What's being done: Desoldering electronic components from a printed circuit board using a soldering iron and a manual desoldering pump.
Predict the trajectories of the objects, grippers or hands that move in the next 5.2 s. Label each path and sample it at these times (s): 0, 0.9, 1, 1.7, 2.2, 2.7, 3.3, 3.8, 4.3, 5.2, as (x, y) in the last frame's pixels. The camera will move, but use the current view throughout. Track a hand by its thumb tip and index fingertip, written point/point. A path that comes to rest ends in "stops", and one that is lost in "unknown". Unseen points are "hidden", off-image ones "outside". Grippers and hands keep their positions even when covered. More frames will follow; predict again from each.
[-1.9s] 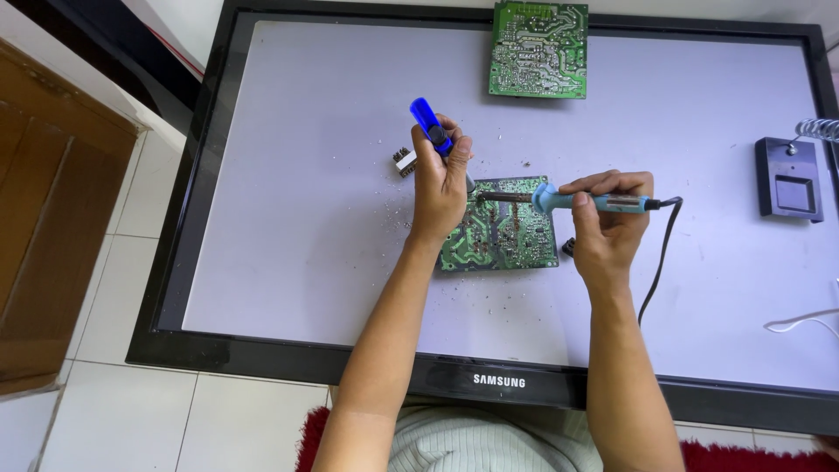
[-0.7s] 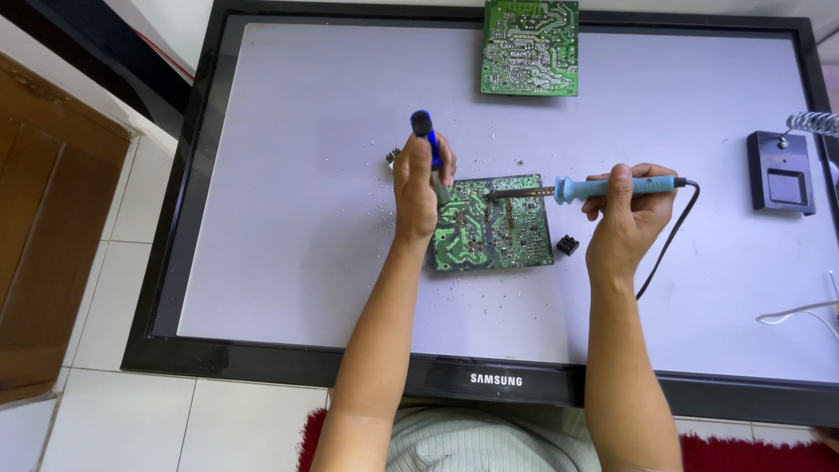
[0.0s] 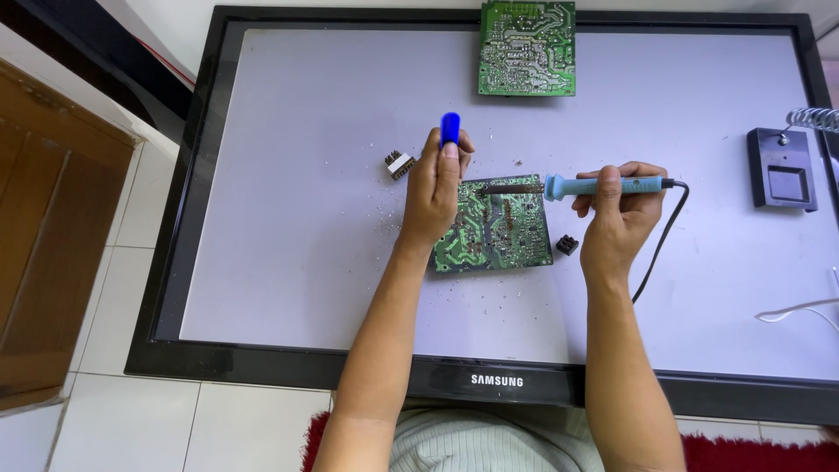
light blue soldering iron: (577, 187) (574, 187) (574, 188) (587, 191) (582, 188) (583, 188) (583, 188) (594, 190) stops
blue desoldering pump: (450, 149) (432, 146) (436, 146) (469, 154) (428, 159) (443, 155) (445, 149) (451, 149) (478, 157) (438, 156)
left hand: (454, 146)/(475, 152) (452, 139)/(443, 126) (456, 140)/(446, 127) (489, 154)/(487, 150) (415, 145)/(446, 168) (454, 152)/(465, 162) (465, 143)/(456, 132) (472, 144)/(465, 133) (499, 158)/(494, 154) (445, 147)/(461, 169)
right hand: (614, 166)/(617, 174) (599, 166)/(614, 175) (600, 166)/(613, 175) (621, 168)/(631, 175) (619, 166)/(626, 173) (614, 165)/(624, 170) (610, 171)/(631, 169) (628, 164)/(643, 170) stops

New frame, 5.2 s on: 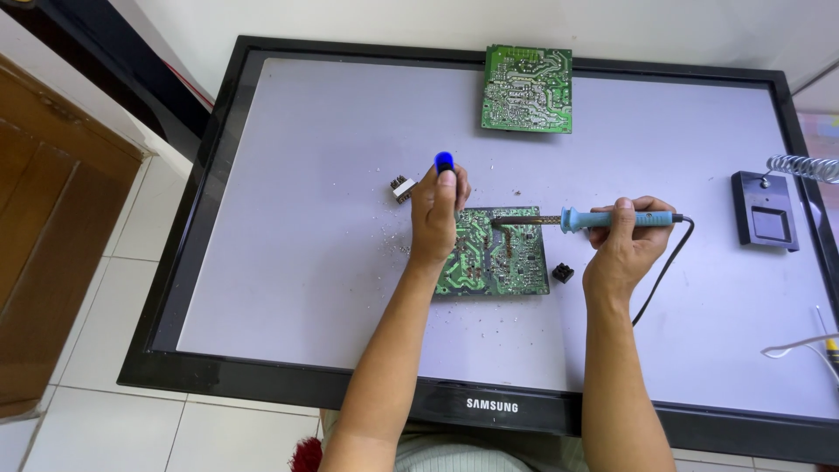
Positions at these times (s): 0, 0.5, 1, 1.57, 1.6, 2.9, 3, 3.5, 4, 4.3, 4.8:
blue desoldering pump: (446, 181) (450, 171) (460, 171) (468, 174) (469, 175) (434, 182) (434, 180) (445, 174) (457, 172) (444, 168) (450, 169)
left hand: (452, 173)/(467, 194) (462, 170)/(473, 169) (476, 170)/(469, 159) (488, 171)/(480, 160) (488, 172)/(481, 161) (421, 161)/(451, 194) (428, 162)/(452, 191) (451, 166)/(471, 179) (464, 172)/(480, 174) (470, 172)/(461, 160) (468, 167)/(462, 163)

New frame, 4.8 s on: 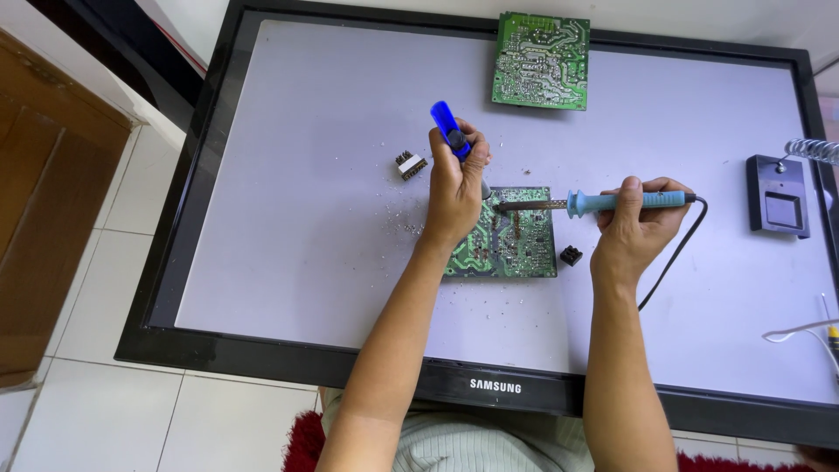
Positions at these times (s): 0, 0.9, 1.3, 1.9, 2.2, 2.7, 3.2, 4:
blue desoldering pump: (460, 146) (479, 153) (500, 162) (440, 148) (455, 159) (462, 149) (468, 151) (475, 153)
left hand: (479, 144)/(473, 139) (502, 156)/(493, 142) (520, 168)/(512, 160) (451, 134)/(461, 141) (452, 147)/(470, 178) (467, 147)/(485, 155) (492, 149)/(482, 135) (498, 155)/(490, 143)
right hand: (636, 178)/(648, 190) (642, 191)/(657, 190) (646, 189)/(660, 189) (635, 182)/(650, 184) (632, 182)/(649, 183) (628, 184)/(652, 182) (626, 186)/(653, 181) (650, 186)/(665, 189)

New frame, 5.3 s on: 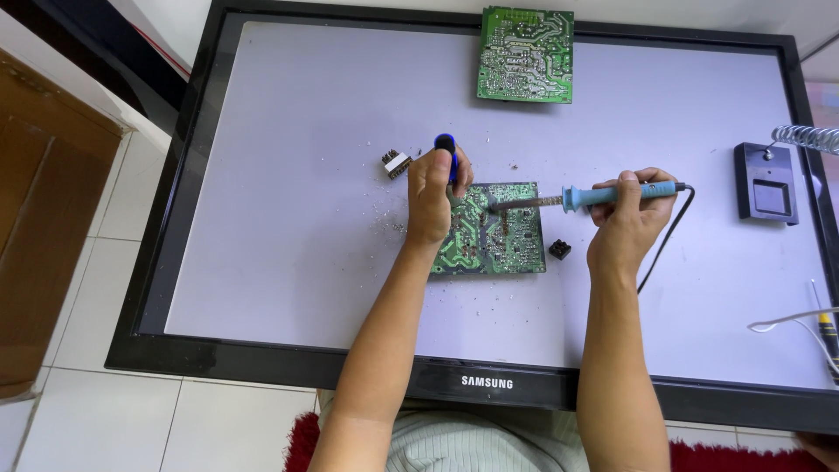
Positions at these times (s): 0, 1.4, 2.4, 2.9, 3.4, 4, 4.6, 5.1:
light blue soldering iron: (590, 197) (583, 194) (592, 198) (588, 192) (582, 191) (574, 200) (570, 203) (580, 178)
blue desoldering pump: (448, 163) (444, 146) (464, 149) (451, 145) (430, 157) (459, 153) (429, 140) (422, 139)
left hand: (445, 149)/(465, 185) (464, 138)/(454, 129) (488, 152)/(480, 139) (475, 146)/(474, 143) (416, 140)/(448, 173) (469, 155)/(479, 164) (450, 136)/(443, 125) (442, 135)/(434, 125)
right hand: (628, 171)/(640, 176) (616, 171)/(636, 178) (629, 183)/(643, 182) (625, 173)/(640, 178) (616, 174)/(634, 176) (596, 188)/(621, 185) (590, 201)/(618, 181) (601, 172)/(620, 167)

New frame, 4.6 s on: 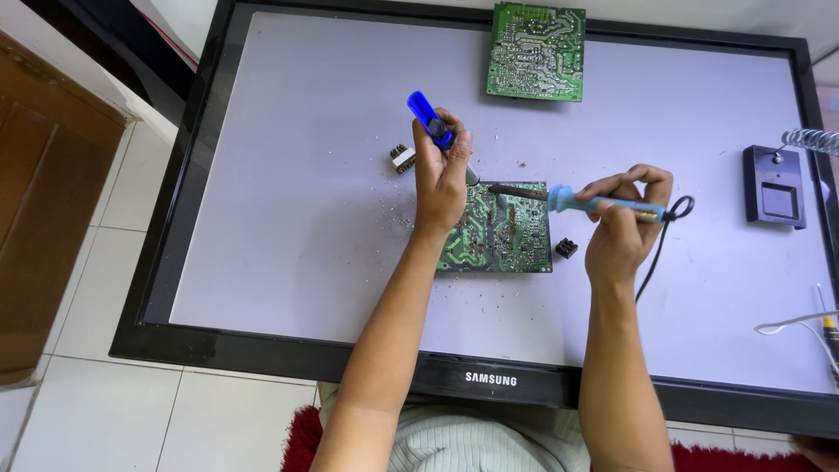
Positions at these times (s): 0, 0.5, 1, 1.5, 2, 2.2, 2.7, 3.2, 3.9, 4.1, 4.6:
light blue soldering iron: (581, 202) (591, 177) (589, 177) (587, 179) (589, 183) (589, 184) (599, 189) (612, 194) (619, 191) (618, 191) (612, 190)
blue desoldering pump: (442, 135) (435, 134) (434, 133) (438, 133) (447, 136) (449, 136) (461, 139) (482, 146) (488, 150) (462, 138) (477, 153)
left hand: (464, 132)/(457, 120) (456, 130)/(448, 119) (455, 131)/(447, 114) (458, 131)/(449, 117) (467, 134)/(460, 122) (469, 136)/(464, 126) (480, 139)/(474, 132) (502, 147)/(495, 133) (512, 157)/(508, 148) (488, 145)/(489, 149) (483, 146)/(491, 179)
right hand: (602, 200)/(630, 181) (613, 171)/(632, 167) (616, 163)/(632, 172) (612, 167)/(628, 173) (612, 178)/(634, 177) (611, 182)/(635, 177) (623, 191)/(644, 181) (638, 195)/(664, 186) (647, 188)/(667, 184) (647, 188)/(667, 183) (638, 189)/(659, 181)

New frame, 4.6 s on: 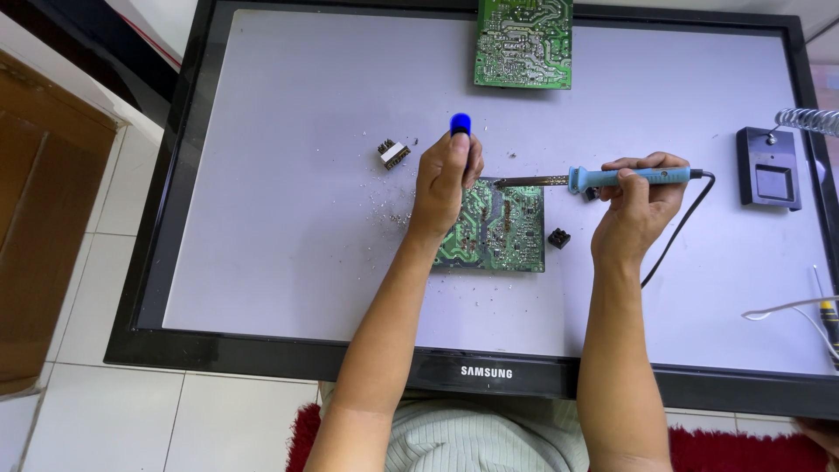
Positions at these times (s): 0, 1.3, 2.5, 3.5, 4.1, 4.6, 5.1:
light blue soldering iron: (600, 178) (590, 188) (607, 183) (610, 181) (619, 188) (626, 187) (624, 182)
blue desoldering pump: (460, 147) (450, 130) (467, 134) (481, 140) (462, 153) (471, 142) (476, 129)
left hand: (465, 139)/(476, 173) (470, 126)/(463, 116) (489, 136)/(478, 126) (503, 148)/(497, 140) (466, 144)/(477, 176) (477, 146)/(493, 147) (501, 133)/(494, 119)
right hand: (627, 176)/(647, 168) (595, 193)/(630, 169) (631, 169)/(652, 172) (636, 170)/(660, 168) (655, 167)/(671, 170) (667, 168)/(677, 172) (662, 162)/(672, 170)

